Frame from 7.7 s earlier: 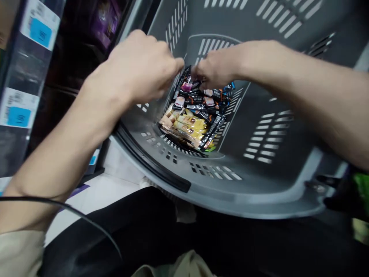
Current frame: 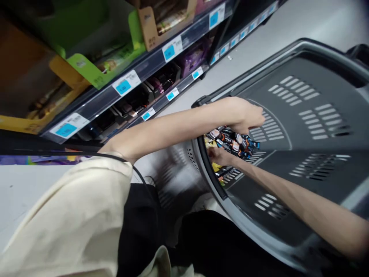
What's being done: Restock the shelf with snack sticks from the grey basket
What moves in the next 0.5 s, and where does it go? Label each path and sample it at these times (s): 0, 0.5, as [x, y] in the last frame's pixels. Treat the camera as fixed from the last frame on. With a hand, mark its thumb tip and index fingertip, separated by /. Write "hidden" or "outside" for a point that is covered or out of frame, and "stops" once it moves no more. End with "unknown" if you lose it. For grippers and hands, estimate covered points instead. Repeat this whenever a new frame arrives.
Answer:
left hand: [242, 129]/[243, 132] [305, 78]/[290, 90]

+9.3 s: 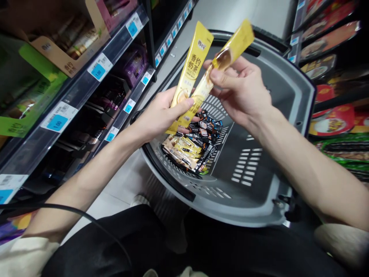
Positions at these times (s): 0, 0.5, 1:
pale yellow milk tea stick packets: [192, 68] [149, 43] [177, 53]
yellow stick packet with brown cup picture: [211, 78] [199, 97] [201, 123]
left hand: [206, 99]/[199, 98] [174, 69]/[170, 67] [195, 82]/[184, 83]
right hand: [208, 75]/[216, 62] [211, 101]/[204, 88] [182, 114]/[179, 119]

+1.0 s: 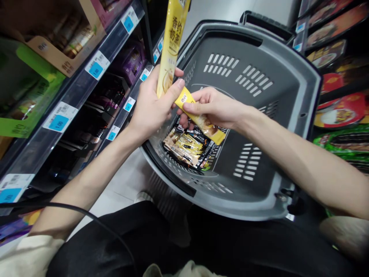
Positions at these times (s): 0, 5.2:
left hand: [192, 74]/[181, 77] [85, 132]/[92, 138]
right hand: [180, 108]/[178, 115] [203, 47]/[210, 81]

